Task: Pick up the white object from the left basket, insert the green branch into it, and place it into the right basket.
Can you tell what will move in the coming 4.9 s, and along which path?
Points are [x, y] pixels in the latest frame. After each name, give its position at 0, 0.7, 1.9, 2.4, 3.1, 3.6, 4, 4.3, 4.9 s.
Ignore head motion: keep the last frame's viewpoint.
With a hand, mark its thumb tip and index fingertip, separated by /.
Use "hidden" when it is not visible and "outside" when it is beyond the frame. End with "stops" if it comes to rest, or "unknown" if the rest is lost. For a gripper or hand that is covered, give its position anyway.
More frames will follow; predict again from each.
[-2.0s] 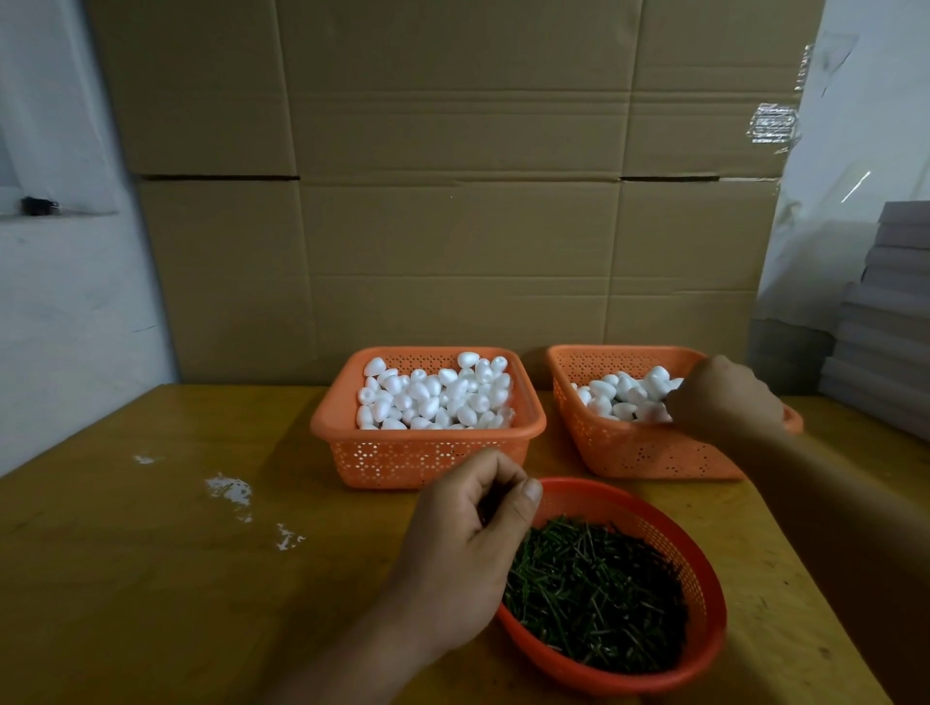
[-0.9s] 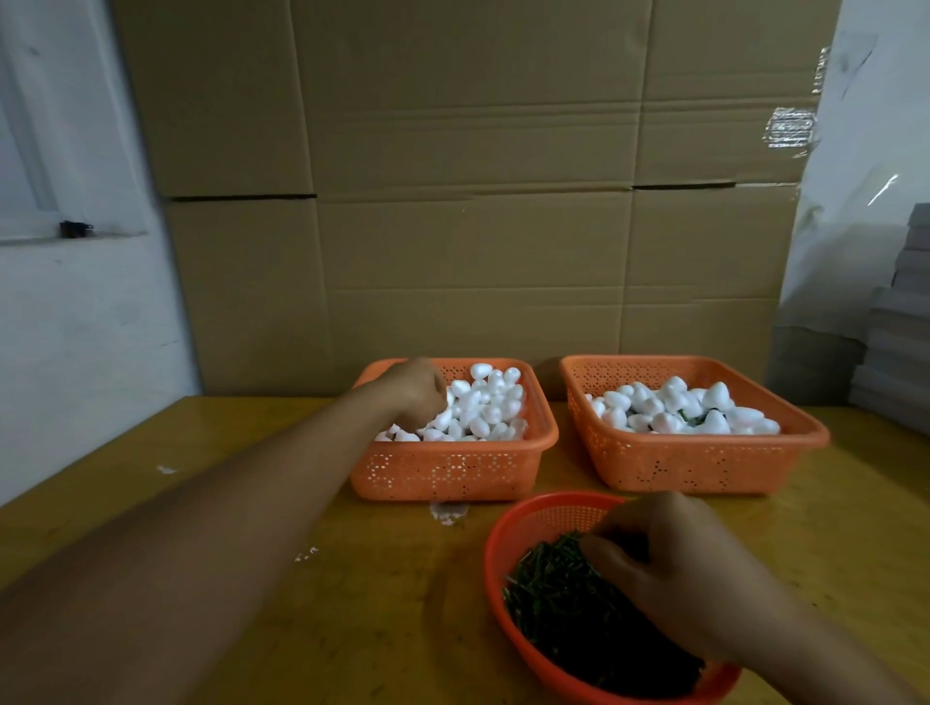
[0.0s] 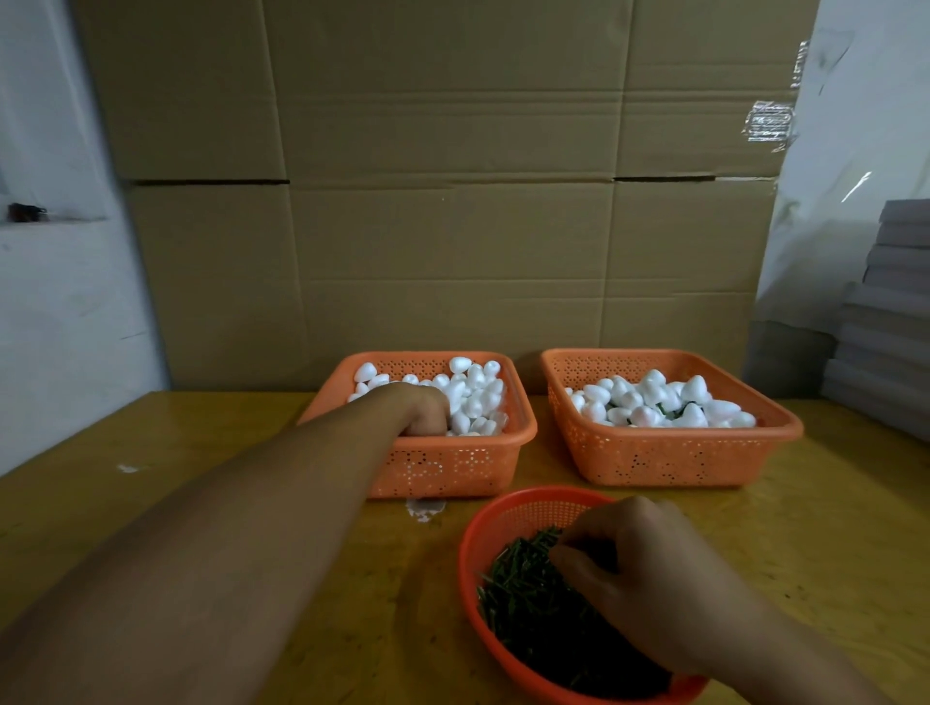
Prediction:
white foam bud: hidden [460, 383] [522, 501] [497, 485] [498, 481] [501, 483] [493, 486] [494, 490] [505, 499]
short green stem: hidden hidden hidden hidden hidden [551, 480] [530, 491] [527, 497] [527, 505]
left hand: [453, 436]/[448, 401] [461, 385]/[470, 372] [536, 509]/[540, 485] [496, 455]/[521, 479] [501, 469]/[524, 482] [505, 455]/[517, 487] [498, 447]/[513, 494] [501, 451]/[508, 502] [518, 469]/[512, 501]
right hand: [545, 546]/[556, 552] [545, 548]/[554, 553] [542, 610]/[546, 584] [540, 600]/[553, 587] [562, 597]/[516, 573] [564, 499]/[556, 482] [548, 514]/[534, 486] [543, 525]/[532, 496] [539, 526]/[527, 491]

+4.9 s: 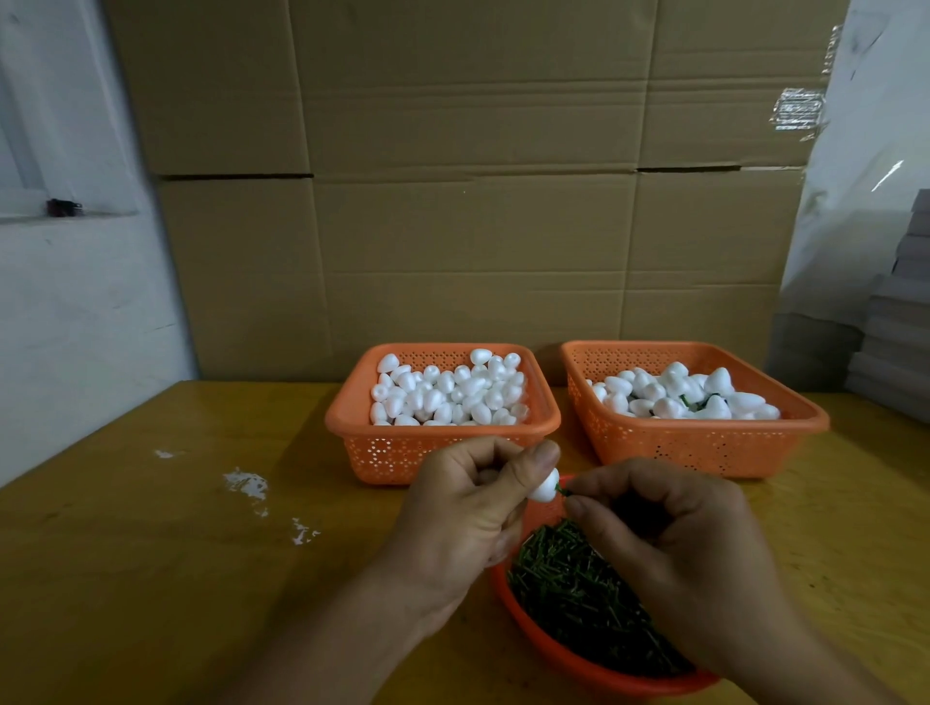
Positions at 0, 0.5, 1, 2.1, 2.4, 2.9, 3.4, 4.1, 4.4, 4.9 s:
white foam bud: [543, 484] [559, 469] [555, 468] [699, 362] [696, 374] stops
left hand: [553, 456]/[545, 488] [570, 480]/[576, 467] [577, 469]/[569, 486] [559, 471]/[569, 487] [561, 478]/[570, 492] [547, 452]/[499, 520] [411, 372]/[437, 382] [431, 427]/[437, 424] [434, 429]/[434, 432] [478, 388]/[489, 370]
right hand: [574, 511]/[561, 478] [570, 510]/[563, 494] [569, 514]/[556, 516] [709, 370]/[720, 402] [700, 383]/[727, 397] [689, 384]/[670, 404] [583, 489]/[593, 516] [571, 503]/[579, 524] [570, 505]/[571, 522] [570, 505]/[572, 519]

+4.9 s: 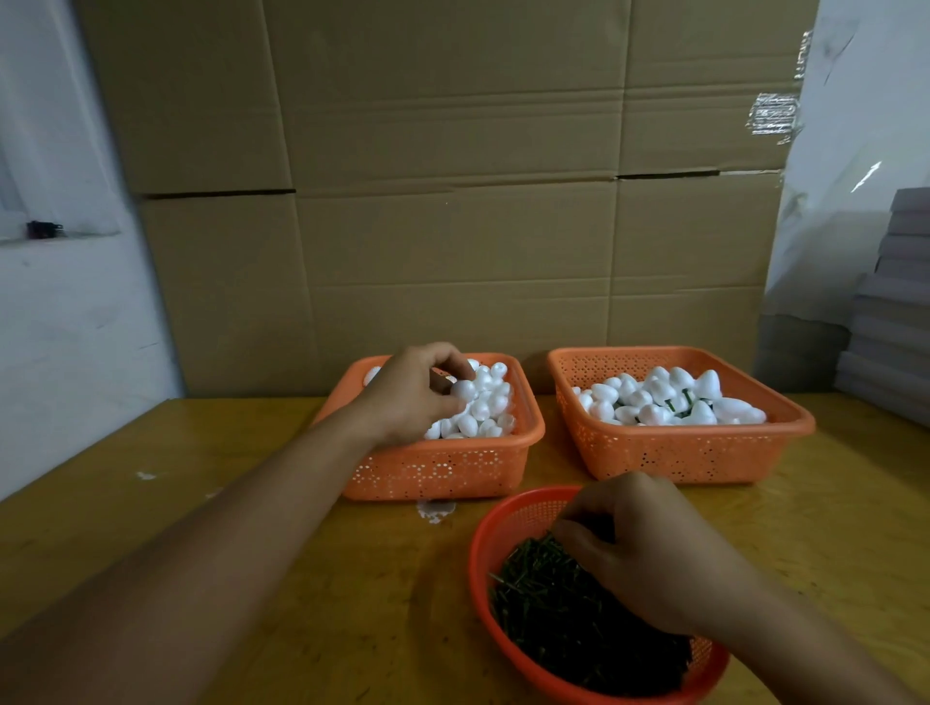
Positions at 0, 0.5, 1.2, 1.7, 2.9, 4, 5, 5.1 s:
white foam bud: [462, 391] [508, 462] [528, 489] [521, 490] [499, 488] [510, 468] [509, 455] [529, 439]
left hand: [460, 400]/[470, 382] [508, 478]/[518, 430] [539, 505]/[541, 497] [519, 476]/[536, 496] [495, 445]/[518, 485] [514, 474]/[531, 470] [518, 460]/[538, 426] [507, 454]/[513, 411]
right hand: [550, 518]/[553, 532] [549, 522]/[557, 540] [539, 616]/[542, 592] [537, 583]/[555, 572] [539, 512]/[532, 499] [536, 496]/[530, 491] [529, 494]/[518, 507] [549, 472]/[538, 487]

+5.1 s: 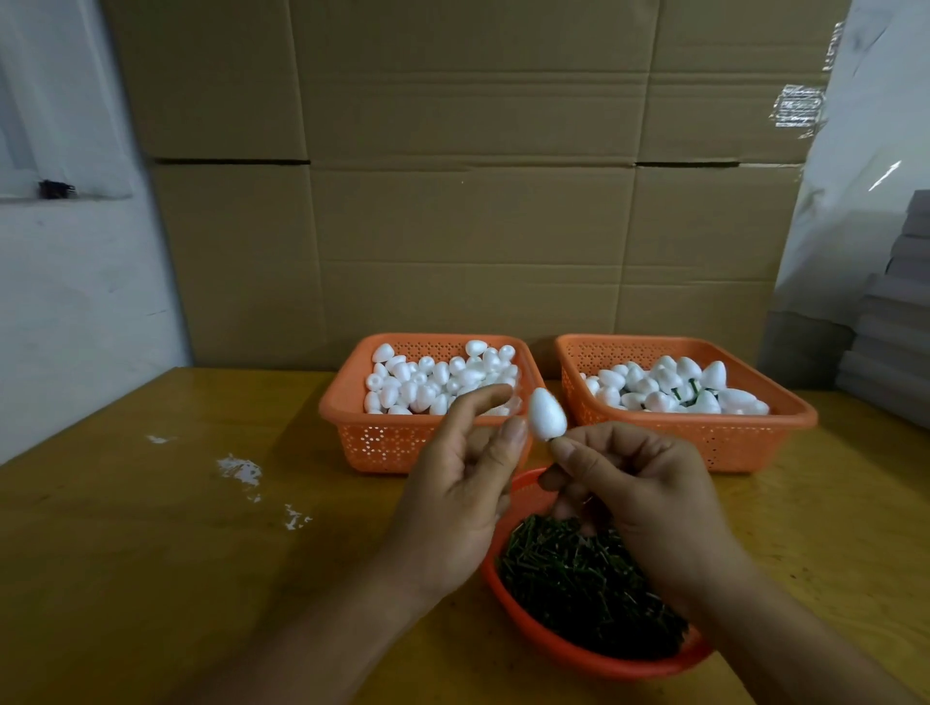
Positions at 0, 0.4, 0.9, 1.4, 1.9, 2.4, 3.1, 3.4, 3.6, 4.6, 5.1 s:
white foam bud: [546, 414] [661, 336] [651, 366] stops
white foam bud: hidden hidden hidden hidden hidden hidden hidden hidden [459, 390] [544, 464] [542, 457]
left hand: [524, 428]/[529, 389] [527, 447]/[537, 430] [535, 455]/[519, 492] [485, 459]/[520, 459] [450, 377]/[460, 366] [443, 424]/[435, 404] [448, 431]/[456, 422] [453, 424]/[454, 416] [464, 405]/[465, 391] [556, 492]/[581, 443] [559, 481]/[570, 450]
right hand: [564, 447]/[551, 461] [664, 348]/[664, 358] [656, 366]/[677, 386] [671, 360]/[646, 373] [603, 476]/[570, 476] [574, 476]/[563, 483] [575, 485]/[564, 485] [582, 487]/[571, 486] [582, 489]/[569, 490] [566, 548]/[560, 532] [552, 575]/[553, 562]

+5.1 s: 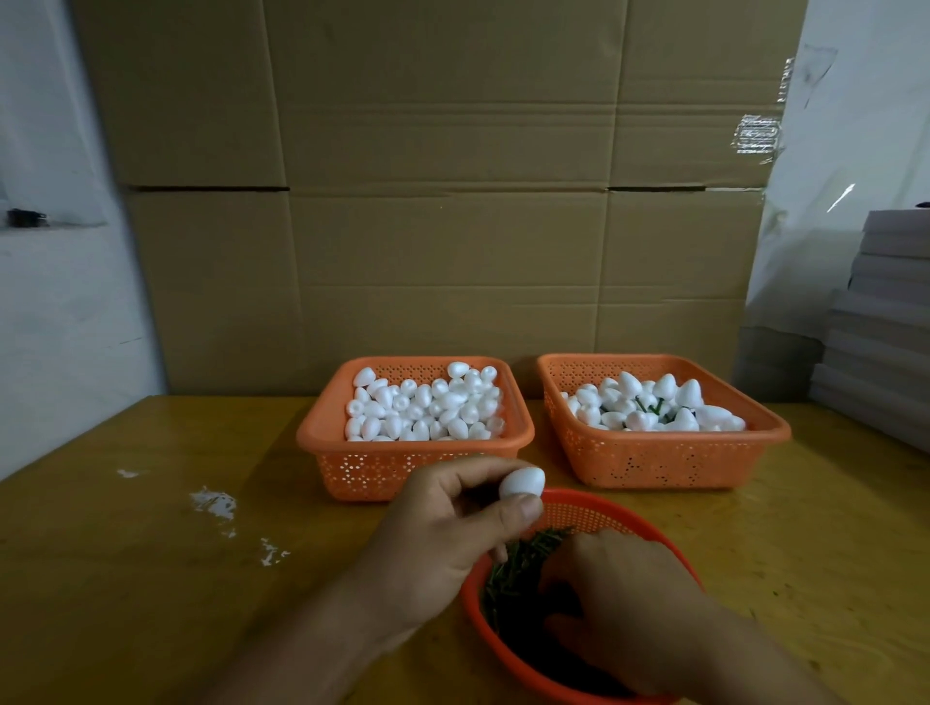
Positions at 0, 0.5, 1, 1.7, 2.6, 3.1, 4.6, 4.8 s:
white foam bud: [522, 484] [500, 477] [484, 468] [488, 484] [512, 483] [512, 468] [688, 391] [674, 390]
short green stem: hidden hidden [536, 477] [513, 490] hidden hidden hidden hidden
left hand: [539, 508]/[549, 476] [492, 469]/[524, 471] [482, 442]/[499, 472] [491, 439]/[505, 473] [508, 467]/[524, 491] [519, 470]/[531, 485] [515, 478]/[526, 537] [528, 493]/[523, 540]
right hand: [536, 604]/[538, 590] [548, 549]/[552, 550] [543, 508]/[541, 483] [529, 512]/[520, 497] [526, 513]/[519, 507] [525, 506]/[521, 503] [680, 403]/[694, 427] [676, 409]/[693, 422]

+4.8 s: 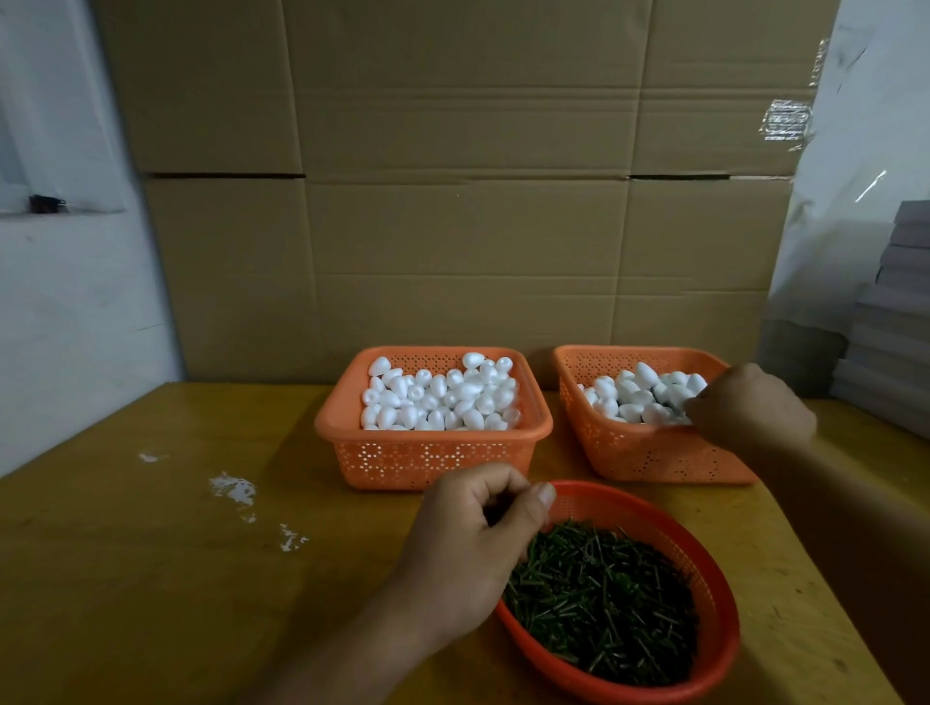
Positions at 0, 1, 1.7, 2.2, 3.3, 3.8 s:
white foam bud: hidden hidden hidden hidden [501, 408] [534, 480]
left hand: [552, 485]/[547, 531] [404, 386]/[442, 378] [425, 426]/[420, 395] [422, 429]/[420, 402] [506, 426]/[513, 398] [542, 475]/[542, 470]
right hand: [697, 403]/[715, 416] [565, 545]/[534, 542] [551, 568]/[537, 560] [546, 580]/[533, 564] [549, 574]/[551, 569] [557, 575]/[548, 572]

